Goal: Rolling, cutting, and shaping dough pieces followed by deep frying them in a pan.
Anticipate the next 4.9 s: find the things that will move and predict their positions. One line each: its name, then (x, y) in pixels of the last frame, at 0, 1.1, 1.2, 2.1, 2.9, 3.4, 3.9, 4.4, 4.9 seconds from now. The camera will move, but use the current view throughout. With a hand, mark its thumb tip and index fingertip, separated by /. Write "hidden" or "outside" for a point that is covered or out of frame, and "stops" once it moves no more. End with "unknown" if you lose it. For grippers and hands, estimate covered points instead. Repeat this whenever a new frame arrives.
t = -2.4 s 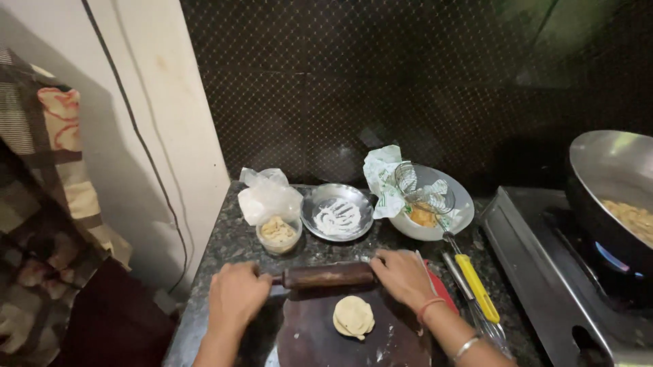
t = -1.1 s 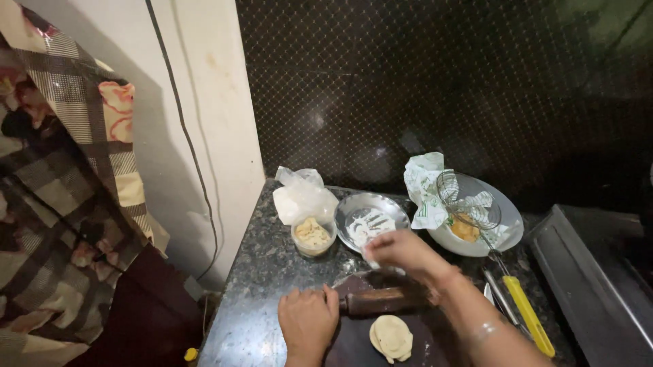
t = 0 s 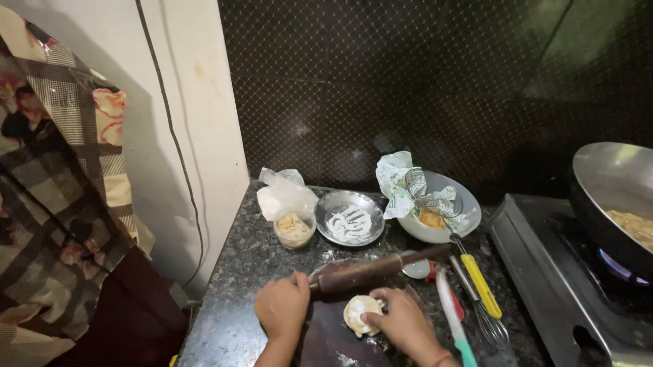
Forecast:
dark wooden rolling pin: (359, 273) (368, 287) (362, 290) (370, 283) (364, 283) (355, 277) stops
wire skimmer with yellow handle: (455, 236) (455, 236) (455, 236) (455, 236) (455, 236) (447, 239) outside outside outside
left hand: (297, 271)/(292, 287) (316, 271)/(307, 285) (313, 271)/(306, 284) (315, 270)/(306, 287) (353, 254)/(345, 249) (451, 241)/(442, 220) (561, 203)/(550, 190) (591, 212)/(589, 192) (609, 209)/(594, 193)
right hand: (367, 312)/(374, 291) (344, 237)/(336, 224) (338, 233)/(336, 231) (368, 296)/(365, 289) (392, 297)/(368, 272) (456, 264)/(457, 242) outside outside outside

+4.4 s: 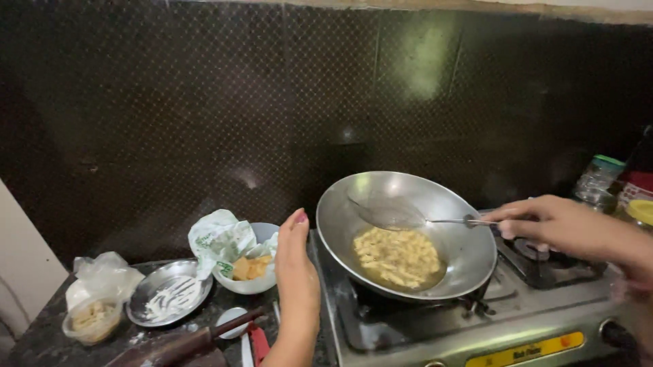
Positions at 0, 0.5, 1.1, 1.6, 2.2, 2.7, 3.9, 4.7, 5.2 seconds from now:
wire skimmer with yellow handle: (461, 221) (481, 202) (471, 227) (474, 225) (489, 240) (472, 220) (458, 231) (481, 223) (486, 238)
left hand: (303, 235)/(304, 217) (307, 231)/(309, 217) (305, 230)/(313, 215) (302, 234)/(308, 220) (298, 236)/(305, 222) (297, 241)/(306, 227) (296, 236)/(306, 227) (287, 239)/(299, 228) (287, 240)/(299, 229)
right hand: (507, 229)/(497, 228) (523, 218)/(507, 202) (513, 243)/(495, 225) (521, 241)/(508, 224) (537, 256)/(519, 240) (528, 230)/(498, 218) (495, 243)/(490, 231) (528, 238)/(521, 226) (533, 252)/(527, 243)

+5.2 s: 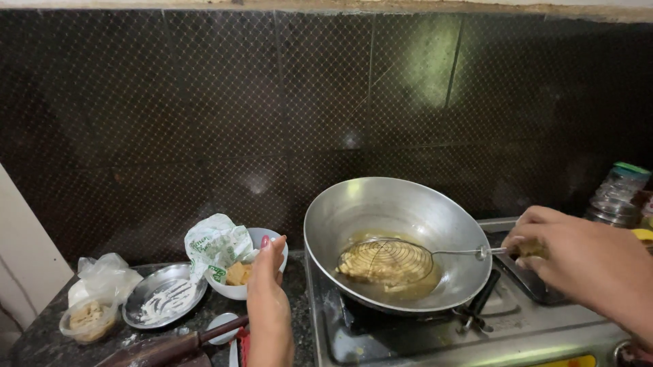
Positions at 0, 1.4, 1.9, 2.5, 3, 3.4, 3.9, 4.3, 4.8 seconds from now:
wire skimmer with yellow handle: (473, 253) (462, 238) (467, 237) (470, 248) (474, 226) (480, 215) (470, 237) (474, 223) (472, 251)
right hand: (522, 270)/(517, 259) (497, 254)/(497, 241) (503, 259)/(500, 245) (525, 267)/(506, 258) (517, 245)/(507, 233) (520, 236)/(511, 223) (525, 246)/(504, 236) (521, 237)/(506, 227) (508, 264)/(499, 255)

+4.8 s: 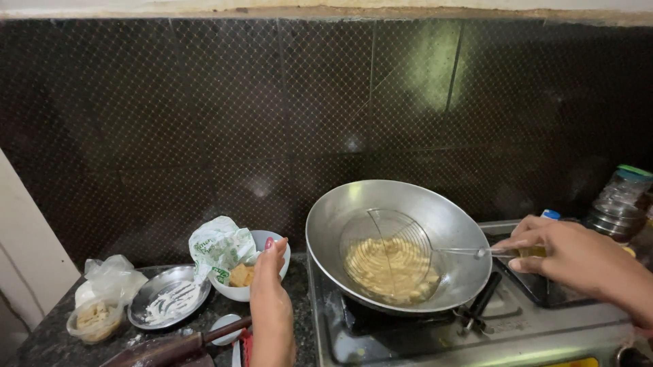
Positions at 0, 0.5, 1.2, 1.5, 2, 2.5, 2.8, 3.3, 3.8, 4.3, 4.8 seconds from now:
wire skimmer with yellow handle: (473, 252) (478, 231) (477, 211) (481, 221) (458, 257) (452, 253) (461, 249) (484, 245) (492, 258) (467, 238) (472, 228)
right hand: (509, 265)/(500, 256) (519, 249)/(520, 233) (516, 231)/(506, 220) (524, 237)/(512, 223) (497, 270)/(492, 257) (493, 271)/(485, 259) (499, 265)/(496, 257) (521, 259)/(518, 252) (537, 271)/(528, 263) (515, 253)/(499, 242) (514, 247)/(500, 232)

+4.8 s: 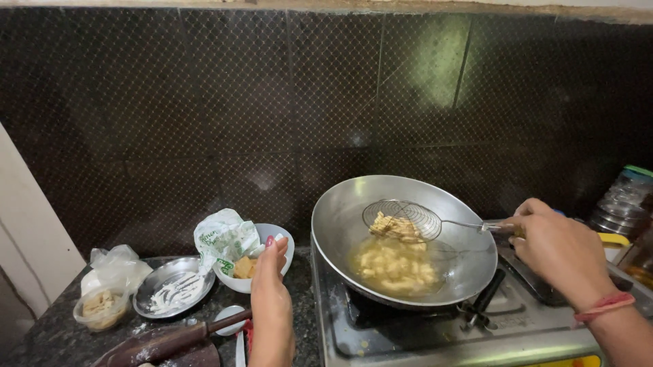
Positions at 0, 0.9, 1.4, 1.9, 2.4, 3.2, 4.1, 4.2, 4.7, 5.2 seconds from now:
wire skimmer with yellow handle: (476, 226) (479, 229) (471, 247) (482, 217) (468, 250) (479, 252) (488, 253) (483, 257) (478, 244) (488, 235)
right hand: (519, 246)/(505, 231) (512, 249)/(506, 239) (508, 256)/(511, 239) (517, 239)/(510, 227) (503, 266)/(501, 256) (517, 267)/(507, 258) (521, 270)/(513, 257) (522, 276)/(511, 261) (518, 263)/(511, 249) (517, 257)/(512, 241)

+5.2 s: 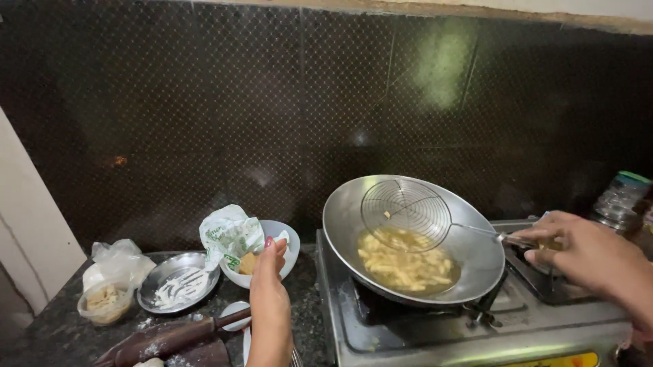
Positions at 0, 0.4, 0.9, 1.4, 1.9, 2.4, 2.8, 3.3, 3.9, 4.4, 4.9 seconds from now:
dark wooden rolling pin: (171, 338) (171, 338) (171, 338) (184, 337) (166, 344) (172, 362) outside outside outside outside outside
round piece of dough: (150, 363) (150, 363) (150, 363) (150, 363) (150, 363) (150, 363) (150, 363) (150, 363) outside outside outside
wire skimmer with yellow handle: (493, 234) (439, 193) (284, 267) (288, 270) (269, 278) stops
left hand: (266, 248)/(285, 240) (212, 262)/(233, 252) (125, 310)/(135, 312) (123, 352)/(114, 360) (103, 351)/outside (103, 354)/(95, 358) outside outside (103, 364)/(91, 363) outside outside
right hand: (521, 256)/(516, 240) (468, 222)/(464, 211) (294, 278)/(297, 267) (292, 280)/(303, 267) (202, 303)/(214, 307) (221, 325)/(227, 321) (222, 346)/(228, 337) (222, 360)/(228, 351) (213, 330)/(222, 326) outside/(183, 349) outside/(223, 363)

